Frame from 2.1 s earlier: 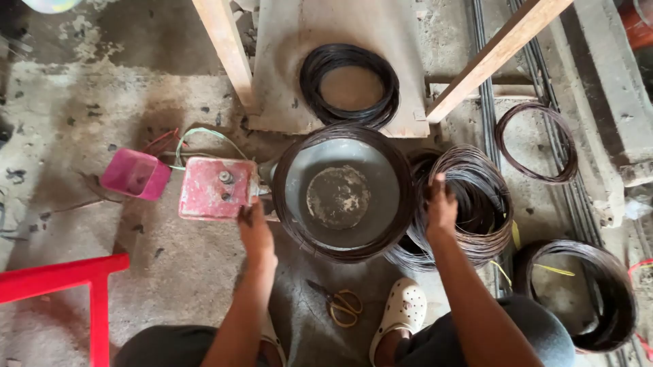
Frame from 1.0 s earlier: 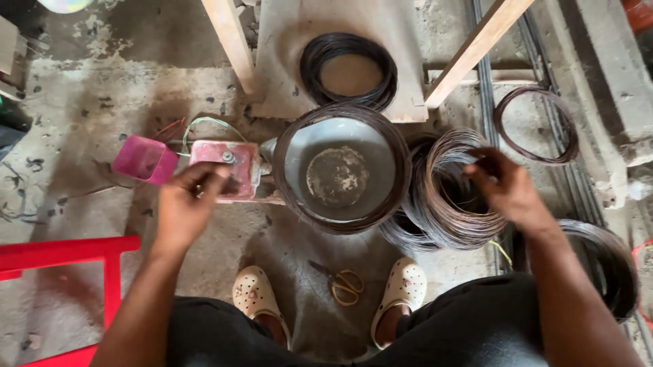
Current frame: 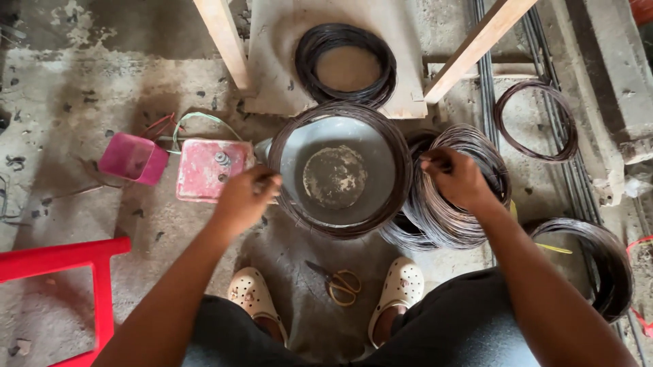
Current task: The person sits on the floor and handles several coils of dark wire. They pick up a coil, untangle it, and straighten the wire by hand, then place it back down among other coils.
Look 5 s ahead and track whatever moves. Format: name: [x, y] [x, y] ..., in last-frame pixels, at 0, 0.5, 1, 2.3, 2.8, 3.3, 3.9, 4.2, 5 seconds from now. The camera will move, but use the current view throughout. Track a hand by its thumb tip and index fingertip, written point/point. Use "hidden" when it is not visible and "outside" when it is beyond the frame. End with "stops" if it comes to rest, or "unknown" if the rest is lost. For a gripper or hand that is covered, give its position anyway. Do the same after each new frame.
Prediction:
dark brown wire coil: [340, 170] [337, 169] [339, 172] [366, 146] [592, 145] outside [632, 299] [587, 274] [584, 273]
left hand: [282, 178]/[279, 175] [287, 174]/[263, 145] [284, 176]/[266, 140] [300, 141]/[276, 119] [454, 120]/[442, 64] [592, 221]/[583, 229] [596, 241]/[584, 243] [582, 258]/[555, 240] [424, 231]/[425, 226]
right hand: [420, 165]/[425, 158] [400, 172]/[410, 164] [393, 173]/[395, 175] [433, 127]/[438, 145] outside outside outside [602, 308]/[647, 318] [460, 224]/[473, 206]

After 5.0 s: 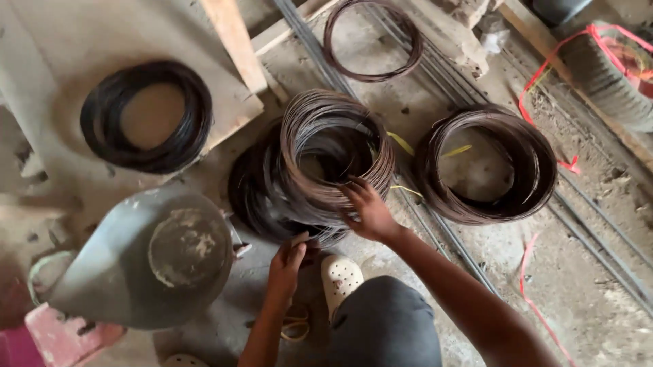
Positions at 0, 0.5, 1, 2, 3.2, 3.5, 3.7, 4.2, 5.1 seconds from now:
thick rusty wire coil: [338, 148] [338, 148] [333, 144] [333, 139] [340, 145] [335, 140] [334, 138] [391, 97] [354, 135]
left hand: [302, 245]/[306, 234] [278, 258]/[284, 247] [280, 264]/[286, 255] [288, 267]/[294, 258] [300, 247]/[304, 239] [306, 193]/[312, 189] [310, 167]/[322, 171] [315, 137]/[328, 138] [294, 158]/[312, 161]
right hand: [336, 210]/[338, 184] [309, 220]/[323, 175] [320, 205]/[328, 179] [334, 173]/[333, 159] [320, 202]/[331, 182] [319, 190]/[330, 180] [313, 182]/[329, 164] [407, 108]/[414, 104] [362, 136]/[376, 131]

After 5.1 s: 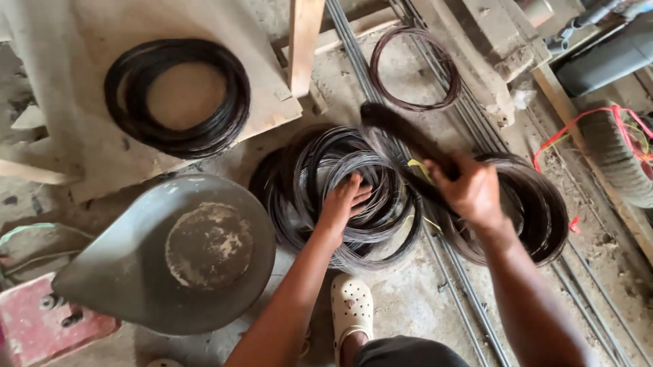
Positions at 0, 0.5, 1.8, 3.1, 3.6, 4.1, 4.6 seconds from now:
thick rusty wire coil: [418, 163] [362, 189] [361, 224] [366, 181] [405, 214] [418, 220] [446, 245]
left hand: [356, 174]/[361, 178] [342, 205]/[338, 193] [312, 230]/[290, 215] [281, 210]/[274, 216] [323, 238]/[314, 230] [341, 229]/[324, 215] [468, 272]/[431, 212]
right hand: [429, 166]/[441, 165] [342, 256]/[349, 235] [403, 233]/[412, 238] [475, 159]/[496, 158] [478, 192]/[475, 192] [514, 227]/[519, 247] [485, 215]/[432, 225]

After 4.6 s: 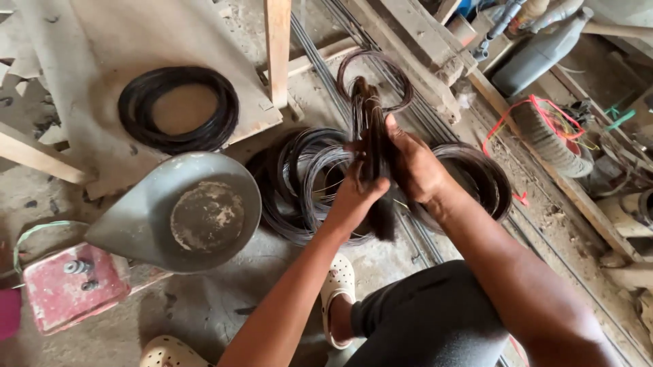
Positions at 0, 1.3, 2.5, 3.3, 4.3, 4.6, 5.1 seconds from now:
thick rusty wire coil: [373, 158] [215, 142] [4, 285] [84, 196] [169, 212] [146, 176] [305, 127]
left hand: [392, 177]/[370, 151] [207, 190]/[214, 148] unknown
right hand: [380, 115]/[357, 139] [352, 212]/[350, 184] [171, 197]/[227, 18] [188, 118]/[213, 107] [212, 187]/[200, 101] [289, 161]/[354, 111] [430, 208]/[434, 146]

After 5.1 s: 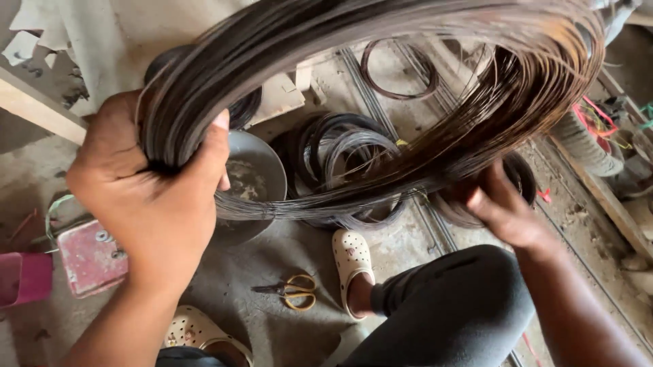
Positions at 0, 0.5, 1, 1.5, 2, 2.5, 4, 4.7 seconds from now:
thick rusty wire coil: [367, 105] [324, 93] [283, 155] [246, 211] [187, 238] [175, 165] [178, 169] [189, 185]
left hand: [219, 110]/[191, 122] [178, 106]/[155, 123] [225, 164]/[205, 143] [159, 216]/[129, 191] [87, 232]/[27, 199] [109, 139]/outside [147, 103]/[194, 127] [190, 149]/[198, 149]
right hand: [469, 197]/[473, 136] [468, 151]/[470, 136] [526, 91]/[520, 96] [320, 104]/[296, 85] [273, 168]/[255, 162] [257, 116]/[254, 114] [212, 153]/[202, 130] [248, 139]/[238, 124]

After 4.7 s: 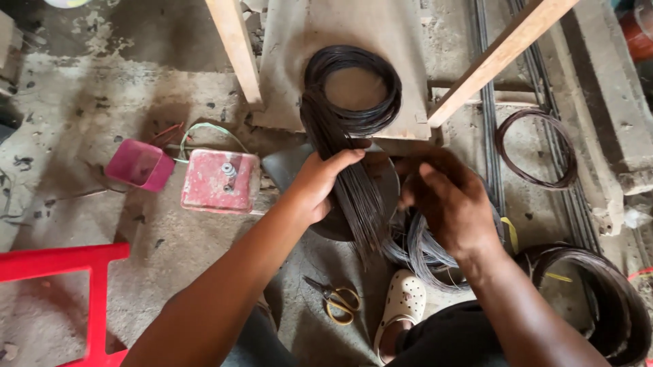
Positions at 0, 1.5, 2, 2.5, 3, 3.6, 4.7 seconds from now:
thick rusty wire coil: [345, 178] [333, 184] stops
left hand: [370, 152]/[363, 152] [357, 182]/[346, 170] [355, 181]/[343, 171] [353, 180]/[343, 172] [356, 181]/[343, 171] [352, 184]/[345, 174] [352, 185]/[342, 173]
right hand: [426, 169]/[418, 150] [371, 201]/[372, 194] [372, 200]/[375, 195] [373, 198]/[373, 196] [372, 197]/[372, 196] [373, 200]/[370, 196] [367, 203]/[370, 196]

